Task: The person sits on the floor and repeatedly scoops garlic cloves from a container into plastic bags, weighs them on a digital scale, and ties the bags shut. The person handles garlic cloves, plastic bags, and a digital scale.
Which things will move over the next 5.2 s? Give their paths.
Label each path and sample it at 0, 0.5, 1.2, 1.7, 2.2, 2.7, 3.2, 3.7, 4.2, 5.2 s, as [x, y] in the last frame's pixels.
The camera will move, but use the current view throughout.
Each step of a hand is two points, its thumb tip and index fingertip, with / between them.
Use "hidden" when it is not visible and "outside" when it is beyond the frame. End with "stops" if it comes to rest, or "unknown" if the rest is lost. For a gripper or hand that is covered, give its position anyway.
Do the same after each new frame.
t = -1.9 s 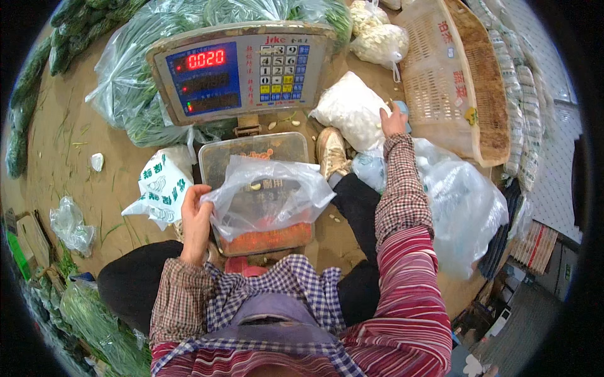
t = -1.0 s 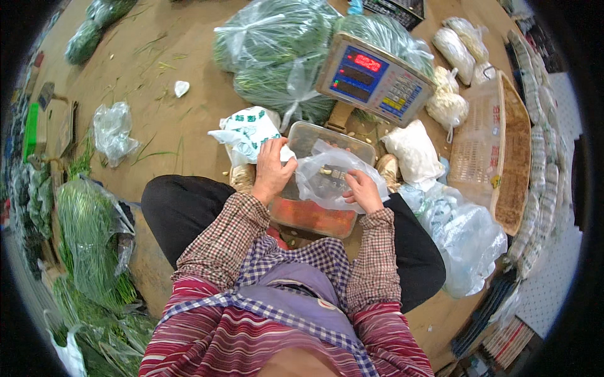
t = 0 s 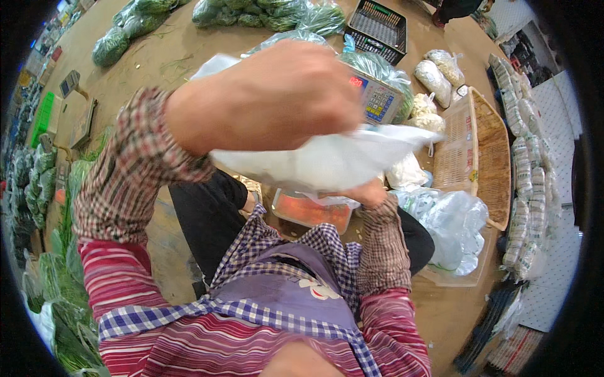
clear plastic bag: [330, 200] [317, 188] [308, 179] [297, 178] [288, 173] [288, 158] [288, 158] [288, 158] [288, 158] [306, 168]
white garlic bag with green print: [316, 156] [378, 236] [344, 206] [341, 191] [336, 188] [337, 184] [346, 192] [342, 193] [335, 188] [348, 183]
left hand: [327, 128]/[329, 121] [403, 211]/[403, 206] [307, 164]/[306, 163] [301, 157]/[299, 159] [294, 161]/[279, 160] [309, 183]/[333, 181] [323, 191]/[341, 194] [321, 187]/[329, 192] [316, 186]/[306, 188] [297, 171]/[293, 172]
right hand: [321, 193]/[331, 143] [373, 245]/[383, 237] [358, 228]/[363, 220] [359, 199]/[364, 193] [352, 196]/[353, 189] [345, 190]/[347, 187] [353, 199]/[352, 192] [346, 204]/[355, 194] [346, 204]/[345, 196] [358, 194]/[355, 184]

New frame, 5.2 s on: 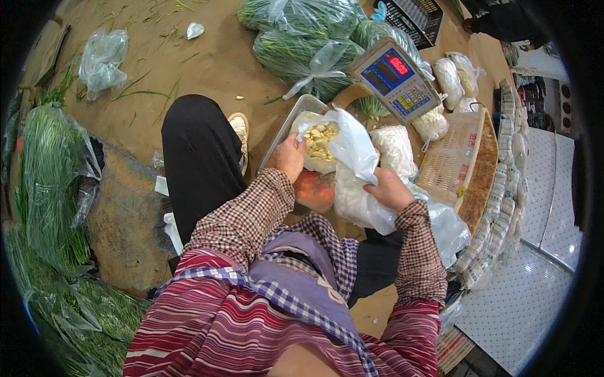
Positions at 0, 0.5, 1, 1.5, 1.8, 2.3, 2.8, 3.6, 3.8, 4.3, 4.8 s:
white garlic bag with green print: [359, 172] [358, 175] [351, 181] [351, 182] [352, 181] [354, 174] [363, 175] [367, 178] [365, 181] [373, 174] [375, 173]
left hand: [303, 140]/[297, 138] [332, 169]/[343, 177] [332, 175]/[338, 181] [332, 178]/[338, 184] [331, 175]/[335, 181] [331, 172]/[340, 176] [337, 176]/[345, 182] [344, 179]/[351, 182] [344, 182]/[348, 184] [348, 182]/[350, 178] [355, 180]/[357, 179]
right hand: [368, 187]/[367, 175] [366, 190]/[362, 183] [358, 199]/[356, 189] [365, 192]/[363, 184] [367, 195]/[365, 187] [374, 173]/[372, 169] [379, 172]/[376, 168] [384, 178]/[382, 172] [384, 185]/[380, 178] [401, 160]/[396, 158] [404, 145]/[402, 154]

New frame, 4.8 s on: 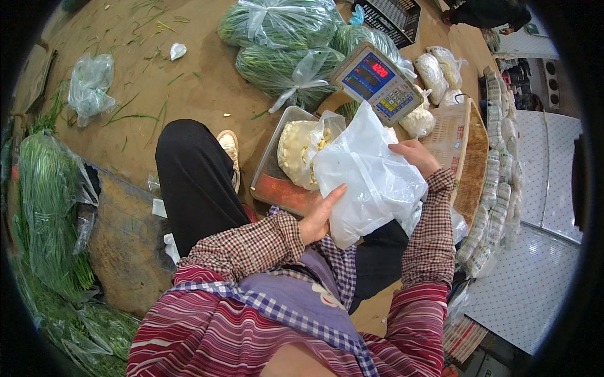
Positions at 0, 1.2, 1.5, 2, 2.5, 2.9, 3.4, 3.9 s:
white garlic bag with green print: [366, 176] [375, 174] [381, 178] [376, 173] [384, 191] [216, 33] [151, 88] [151, 88]
right hand: [390, 147]/[389, 156] [418, 141]/[407, 141] [438, 149]/[424, 139] [434, 155]/[427, 155] [450, 200]/[445, 203] [450, 263]/[451, 259] [405, 277]/[406, 275] [433, 244]/[434, 242]

